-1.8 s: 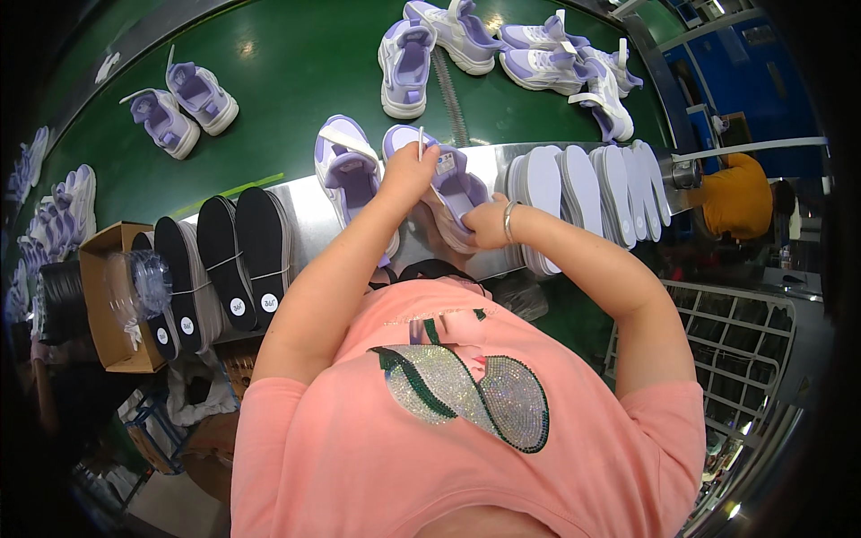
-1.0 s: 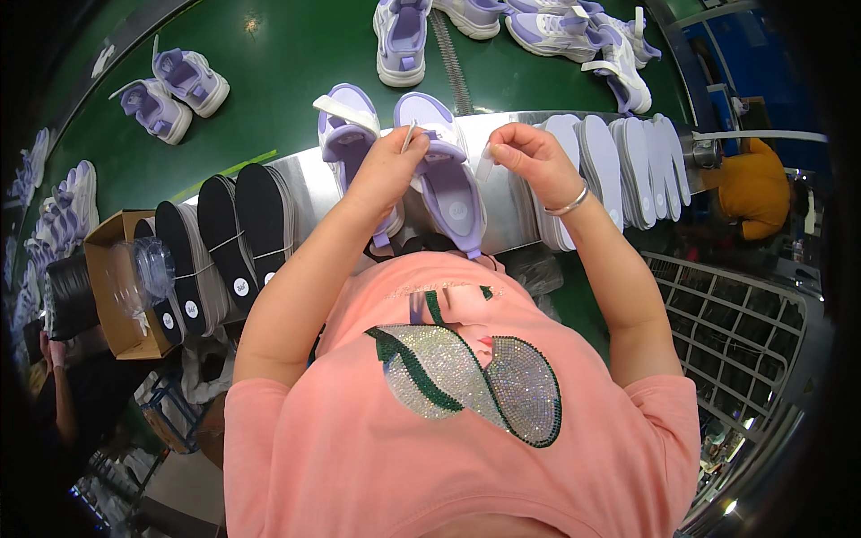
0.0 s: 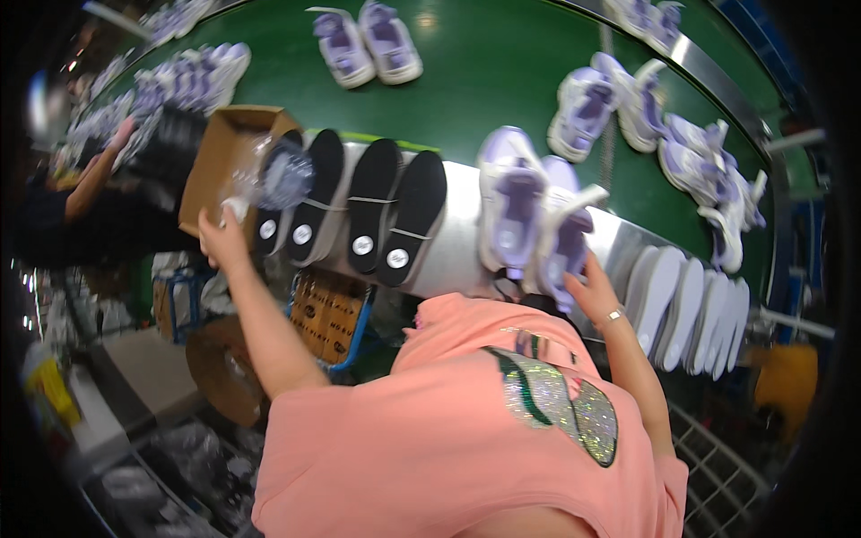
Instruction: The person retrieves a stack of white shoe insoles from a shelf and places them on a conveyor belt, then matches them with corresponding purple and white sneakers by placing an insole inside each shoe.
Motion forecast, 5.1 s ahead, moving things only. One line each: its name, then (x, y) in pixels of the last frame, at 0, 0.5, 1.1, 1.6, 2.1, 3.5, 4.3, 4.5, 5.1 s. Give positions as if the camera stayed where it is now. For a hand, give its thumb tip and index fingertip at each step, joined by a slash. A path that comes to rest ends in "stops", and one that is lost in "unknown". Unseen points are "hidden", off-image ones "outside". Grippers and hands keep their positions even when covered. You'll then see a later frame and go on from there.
purple and white sneaker: (511, 202) (511, 202) (465, 86) (437, 55) stops
purple and white sneaker: (564, 231) (544, 222) (533, 139) (497, 72) stops
purple and white sneaker: (581, 113) (581, 113) (581, 113) (578, 112) (597, 101) (574, 235) (580, 235) stops
purple and white sneaker: (632, 102) (632, 102) (632, 102) (632, 102) (631, 87) (713, 271) stops
pale lavender insole: hidden hidden hidden hidden hidden (699, 280) (600, 254) (599, 257) hidden
left hand: (225, 207)/(205, 211) (237, 205)/(212, 201) (494, 132)/(487, 87) (288, 117)/(260, 98) (243, 257)/(244, 254) (601, 188)/(592, 190) (594, 197)/(586, 186) (595, 225)/(590, 195) (590, 228)/(597, 206)
right hand: (565, 278)/(575, 245) (553, 261)/(562, 233) (571, 222)/(574, 202) (578, 157)/(584, 134) (631, 146)/(634, 130) (686, 307)/(697, 306) (610, 298)/(624, 276) (618, 290)/(625, 280) (600, 284)/(602, 277)

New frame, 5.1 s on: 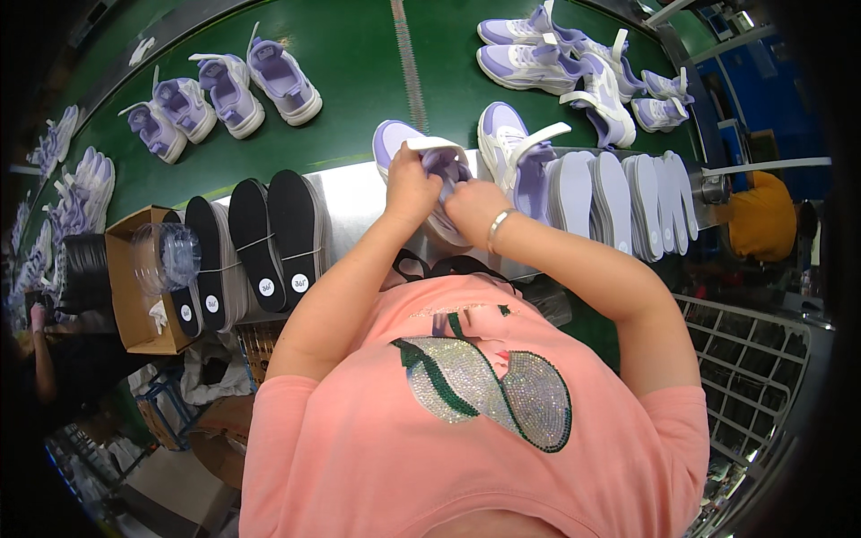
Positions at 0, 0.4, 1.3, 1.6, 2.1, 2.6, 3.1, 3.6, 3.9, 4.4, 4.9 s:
purple and white sneaker: (430, 184) (433, 186) (445, 183) (443, 189) (412, 183) (421, 164) stops
purple and white sneaker: (514, 159) (514, 159) (514, 159) (525, 168) (480, 178) (490, 181) (482, 172) (486, 172) (488, 173) (493, 173) (498, 175)
pale lavender insole: hidden hidden (462, 192) (468, 225) (420, 199) (431, 178) stops
pale lavender insole: hidden hidden hidden hidden (624, 198) (641, 172) (505, 176) (509, 178) (511, 182) (515, 188) (519, 195)
left hand: (431, 175)/(429, 151) (433, 179)/(430, 149) (441, 177)/(439, 149) (443, 207)/(444, 176) (397, 161)/(389, 141) (510, 172)/(502, 141) (490, 142)/(474, 131) (494, 146)/(481, 133) (498, 145)/(485, 132) (503, 144)/(490, 129) (499, 157)/(490, 139)
right hand: (466, 222)/(466, 214) (462, 217)/(450, 205) (484, 236)/(470, 217) (549, 201)/(554, 192) (555, 199)/(565, 180) (627, 200)/(638, 203) (506, 197)/(518, 187) (517, 208)/(521, 203) (512, 202)/(512, 201) (516, 202)/(514, 195) (539, 208)/(532, 197)

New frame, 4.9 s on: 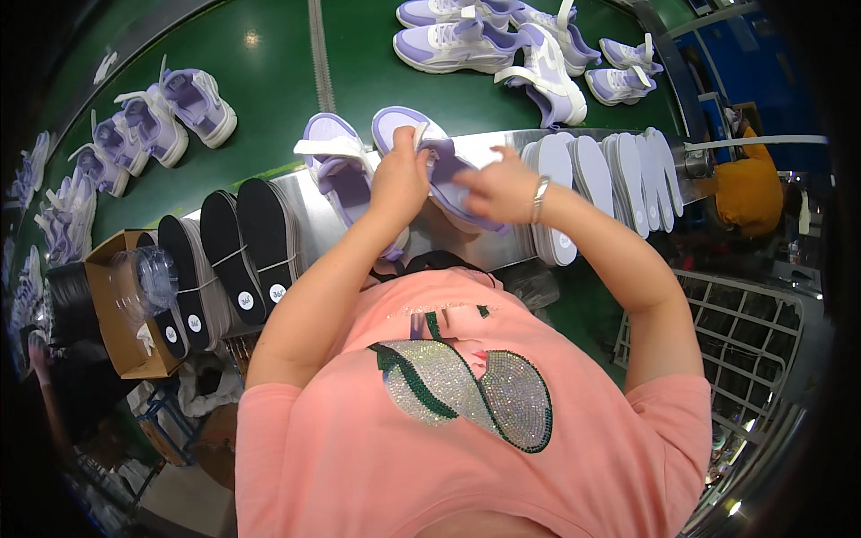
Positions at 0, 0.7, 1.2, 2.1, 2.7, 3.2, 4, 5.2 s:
purple and white sneaker: (342, 172) (337, 159) (306, 123) (242, 85) stops
purple and white sneaker: (436, 168) (425, 169) (379, 151) (306, 63) stops
purple and white sneaker: (453, 47) (453, 47) (453, 47) (453, 47) (440, 46) (396, 144) (417, 151) (423, 148)
purple and white sneaker: (449, 11) (449, 11) (449, 11) (449, 11) (429, 13) (447, 105) (482, 126) (482, 126)
purple and white sneaker: (549, 77) (549, 77) (549, 77) (532, 55) (524, 41) stops
purple and white sneaker: (560, 36) (560, 36) (560, 36) (554, 31) (548, 24) stops
pale lavender insole: (453, 191) (443, 187) (382, 169) (310, 64) stops
pale lavender insole: hidden hidden hidden hidden hidden hidden (583, 164) (444, 153)
left hand: (424, 152)/(411, 134) (409, 171)/(387, 135) (348, 149)/(342, 94) (388, 175)/(381, 152) (402, 166)/(390, 147) (434, 158)/(401, 130) (411, 122)/(403, 125) (435, 163)/(418, 141)
right hand: (474, 205)/(468, 193) (460, 232)/(453, 216) (431, 197)/(419, 175) (552, 67)/(556, 64) (483, 33)/(474, 29) (464, 170)/(476, 162) (576, 188)/(588, 185) (457, 188)/(454, 182)

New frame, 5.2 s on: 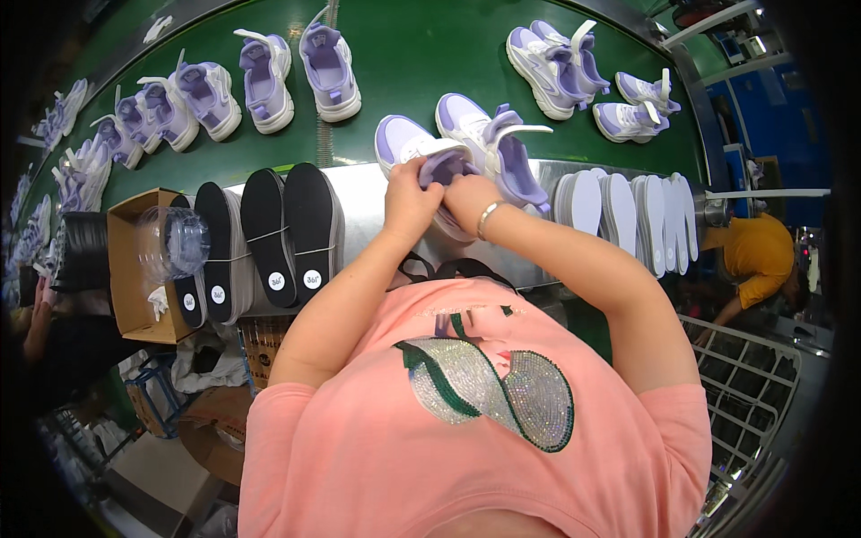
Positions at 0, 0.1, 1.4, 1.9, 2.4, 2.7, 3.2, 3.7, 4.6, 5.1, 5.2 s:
purple and white sneaker: (425, 168) (426, 168) (452, 173) (444, 188) (488, 164) stops
purple and white sneaker: (490, 151) (490, 151) (490, 151) (501, 164) (504, 180) (507, 185) (500, 182) (505, 187) (511, 186) (516, 191) (517, 193)
pale lavender insole: (445, 175) (446, 173) (467, 191) (459, 211) (479, 189) stops
pale lavender insole: hidden hidden hidden (630, 224) (633, 214) (647, 192) (537, 194) (532, 196) (540, 205) (544, 210) (544, 213)
left hand: (437, 184)/(425, 161) (436, 183)/(425, 161) (446, 186)/(437, 162) (429, 191)/(420, 168) (524, 175)/(518, 135) (525, 157)/(510, 139) (512, 162)/(500, 140) (516, 167)/(508, 145) (525, 166)/(519, 146) (524, 173)/(521, 153) (517, 182)/(513, 162)
right hand: (456, 211)/(455, 205) (455, 209)/(454, 204) (476, 233)/(473, 222) (538, 225)/(542, 213) (624, 229)/(640, 222) (641, 220)/(647, 226) (536, 220)/(545, 207) (536, 224)/(535, 221) (538, 221)/(538, 216) (559, 248)/(554, 242) (562, 228)/(552, 218)

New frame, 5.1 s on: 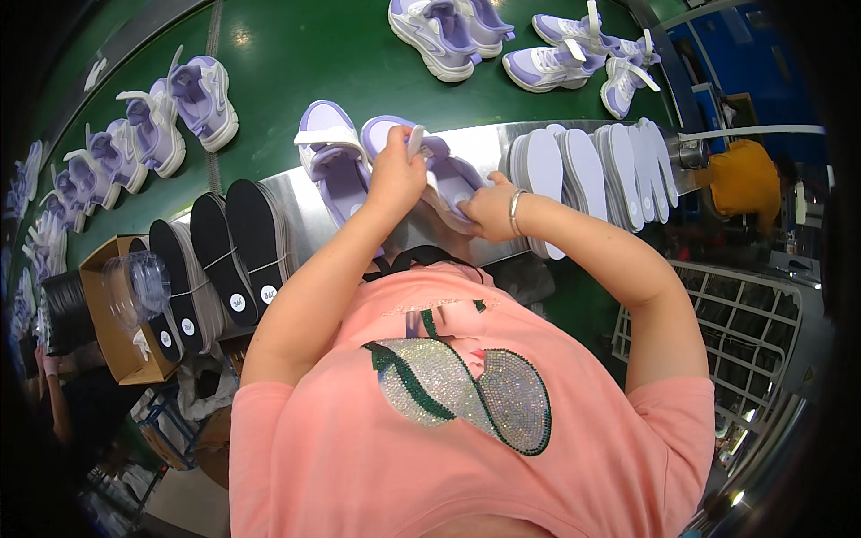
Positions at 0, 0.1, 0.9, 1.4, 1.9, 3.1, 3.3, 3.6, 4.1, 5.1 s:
purple and white sneaker: (334, 161) (334, 161) (330, 152) (256, 58) (254, 76) stops
purple and white sneaker: (426, 172) (425, 174) (401, 157) (315, 59) (323, 54) stops
purple and white sneaker: (430, 38) (430, 38) (430, 38) (430, 38) (416, 36) (437, 157) (439, 157) (440, 157) (437, 152) (449, 154)
purple and white sneaker: (478, 22) (478, 22) (478, 22) (478, 22) (463, 14) (519, 126) stops
pale lavender insole: (344, 187) (344, 187) (338, 180) (293, 126) (255, 82) stops
pale lavender insole: (455, 188) (446, 194) (419, 182) (310, 70) (326, 52) stops
pale lavender insole: hidden hidden (555, 179) (555, 179) (555, 179) (562, 170) (579, 150) (470, 166) (477, 168) (477, 172)
left hand: (415, 153)/(409, 132) (407, 166)/(400, 145) (409, 200)/(357, 143) (293, 71)/(259, 47) (380, 130)/(365, 113) (448, 126)/(437, 118) (446, 118)/(436, 114) (449, 120)/(436, 116) (445, 143)/(439, 121) (451, 154)/(451, 131)
right hand: (477, 228)/(473, 221) (469, 207)/(458, 197) (425, 230)/(421, 218) (452, 83)/(451, 58) (440, 66)/(445, 57) (552, 191)/(572, 181) (574, 180)/(586, 173) (498, 204)/(500, 198) (493, 197)/(501, 182) (472, 193)/(460, 181)

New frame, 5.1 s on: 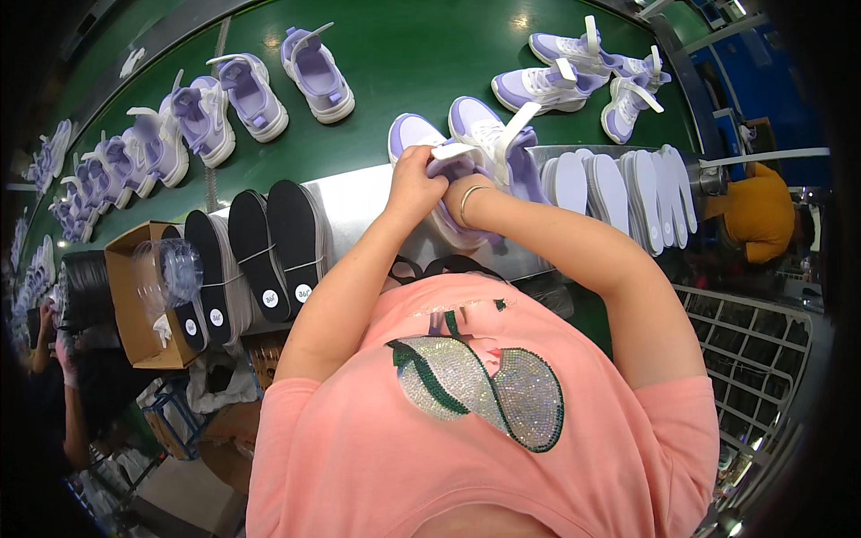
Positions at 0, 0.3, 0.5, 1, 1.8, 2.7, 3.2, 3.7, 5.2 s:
purple and white sneaker: (437, 179) (444, 180) (448, 178) (451, 190) (422, 157) stops
purple and white sneaker: (495, 148) (495, 148) (495, 148) (508, 160) (507, 169) (502, 180) stops
pale lavender insole: (459, 199) (461, 200) (464, 199) (458, 220) (460, 171) stops
pale lavender insole: hidden hidden hidden (615, 207) (622, 191) (546, 198) (523, 177) hidden (530, 187)
left hand: (438, 179)/(441, 155) (440, 182)/(449, 155) (456, 171)/(455, 153) (432, 179)/(435, 166) (527, 159)/(510, 119) (502, 157)/(490, 147) (510, 161)/(498, 152) (513, 157)/(498, 146) (505, 166)/(511, 133)
right hand: (461, 219)/(452, 206) (472, 246)/(470, 245) (472, 245)/(471, 241) (540, 207)/(542, 190) (612, 214)/(630, 208) (563, 230)/(567, 224) (517, 209)/(521, 205) (522, 208)/(520, 203) (532, 249)/(509, 224)

